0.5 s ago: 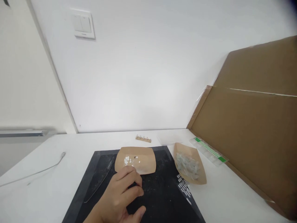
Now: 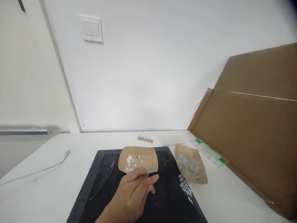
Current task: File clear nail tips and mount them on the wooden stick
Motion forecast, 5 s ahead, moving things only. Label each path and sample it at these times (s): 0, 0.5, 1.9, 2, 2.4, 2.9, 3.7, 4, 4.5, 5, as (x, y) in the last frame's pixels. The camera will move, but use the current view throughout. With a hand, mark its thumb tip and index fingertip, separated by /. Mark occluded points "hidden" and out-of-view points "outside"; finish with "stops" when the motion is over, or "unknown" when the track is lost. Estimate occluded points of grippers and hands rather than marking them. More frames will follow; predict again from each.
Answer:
wooden stick with nail tip stands: (145, 139) (145, 139) (149, 151) (142, 170) (136, 193) (131, 200) (134, 196) (135, 196) hidden hidden
small metal nail stand with white top: (152, 141) (152, 141) (160, 159) (158, 174) (150, 196) (147, 198) (145, 191) (144, 189) stops
left hand: (148, 186)/(159, 177) (159, 195)/(157, 193) (128, 168)/(129, 153) (123, 165)/(120, 152) (110, 159)/(113, 154) (136, 179)/(132, 185) (147, 204)/(137, 190) (146, 203)/(140, 192) (144, 194)/(140, 192) (144, 191)/(140, 193)

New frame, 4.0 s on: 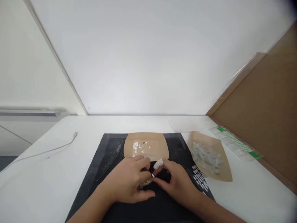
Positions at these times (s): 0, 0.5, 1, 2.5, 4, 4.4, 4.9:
wooden stick with nail tip stands: (142, 184) hidden hidden hidden (147, 181) stops
small metal nail stand with white top: (153, 176) (152, 176) (153, 176) hidden (157, 170) (158, 171) (158, 168)
left hand: (154, 195)/(148, 182) (151, 185)/(148, 182) (152, 182)/(147, 182) (156, 178)/(159, 177) (155, 174)/(157, 176) (153, 174)/(156, 176) (156, 170)/(157, 173)
right hand: (154, 179)/(157, 174) (155, 178)/(156, 174) (154, 178)/(156, 173) (158, 176)/(162, 169) (159, 172)/(161, 167) (159, 175)/(160, 169) (158, 175)/(158, 176)

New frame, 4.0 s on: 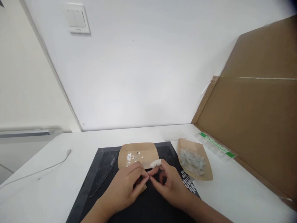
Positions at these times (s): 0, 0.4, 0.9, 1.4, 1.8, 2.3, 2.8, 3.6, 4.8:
small metal nail stand with white top: (148, 175) (148, 176) (148, 173) (151, 175) (151, 173) (151, 176) (150, 178) (149, 178) (153, 183)
left hand: (146, 179)/(147, 180) (144, 179)/(146, 181) (146, 174)/(147, 177) (147, 175)/(151, 176) (147, 175)/(150, 174) (146, 178)/(149, 179) (145, 180)/(146, 182) (148, 179)/(147, 183) (149, 184)/(152, 184)
right hand: (150, 178)/(152, 173) (150, 180)/(151, 174) (148, 180)/(149, 182) (153, 178)/(157, 186) (153, 175)/(157, 186) (152, 179)/(157, 188) (152, 180)/(157, 191) (151, 178)/(158, 192) (154, 184)/(156, 193)

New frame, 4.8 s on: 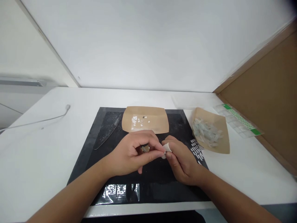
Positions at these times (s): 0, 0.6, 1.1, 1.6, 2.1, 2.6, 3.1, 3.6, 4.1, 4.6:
small metal nail stand with white top: (165, 152) (163, 152) (163, 150) (160, 149) (159, 149) (159, 147) (162, 149) (161, 156) (161, 160) (162, 151)
left hand: (162, 154)/(164, 153) (158, 151)/(165, 151) (156, 149)/(163, 151) (153, 148)/(160, 150) (153, 148)/(158, 149) (154, 150)/(159, 149) (157, 150)/(160, 148) (156, 155)/(163, 154) (156, 158)/(162, 160) (160, 153)/(161, 149)
right hand: (167, 154)/(168, 161) (163, 151)/(170, 159) (163, 150)/(168, 158) (162, 149)/(167, 158) (161, 150)/(164, 158) (162, 150)/(165, 158) (163, 148)/(167, 157) (162, 152)/(167, 158) (163, 154)/(162, 157) (164, 142)/(167, 150)

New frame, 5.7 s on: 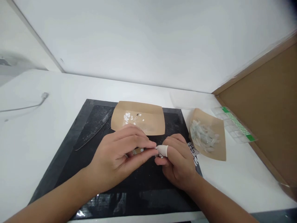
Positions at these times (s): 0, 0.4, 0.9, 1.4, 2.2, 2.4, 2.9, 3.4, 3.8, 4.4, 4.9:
small metal nail stand with white top: (160, 155) (158, 155) (154, 156) (154, 156) (151, 151) (152, 149) (153, 149) (153, 150) (153, 150) (152, 151) (154, 150)
left hand: (154, 152)/(156, 148) (149, 150)/(154, 149) (145, 148)/(148, 151) (144, 148)/(147, 152) (141, 149)/(145, 154) (143, 150)/(147, 153) (144, 149)/(148, 153) (144, 149)/(148, 155) (143, 148)/(147, 156) (142, 150)/(146, 159) (144, 151)/(150, 156)
right hand: (158, 160)/(162, 162) (155, 159)/(162, 162) (150, 157)/(159, 164) (151, 159)/(158, 165) (153, 155)/(160, 166) (155, 153)/(161, 165) (156, 150)/(162, 164) (157, 151)/(161, 165) (157, 149)/(161, 165) (156, 148)/(160, 166) (159, 148)/(161, 164)

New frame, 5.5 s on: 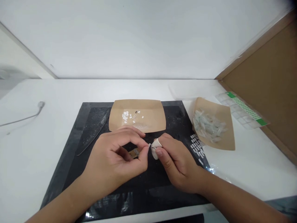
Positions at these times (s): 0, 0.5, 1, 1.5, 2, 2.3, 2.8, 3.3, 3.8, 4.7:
small metal nail stand with white top: (152, 147) (150, 148) (151, 148) (151, 148) (153, 146) (154, 150) (156, 151) (158, 150) stops
left hand: (144, 149)/(147, 151) (143, 150)/(146, 153) (143, 150)/(145, 152) (143, 148)/(146, 153) (146, 148)/(149, 150) (146, 152)/(154, 149) (151, 156)/(159, 151) (151, 156)/(160, 148) (150, 155)/(156, 151) (150, 154)/(156, 151)
right hand: (156, 149)/(162, 163) (154, 153)/(162, 164) (154, 151)/(163, 164) (154, 154)/(164, 165) (157, 145)/(165, 161) (157, 148)/(168, 162) (158, 152)/(168, 164) (160, 152)/(169, 163) stops

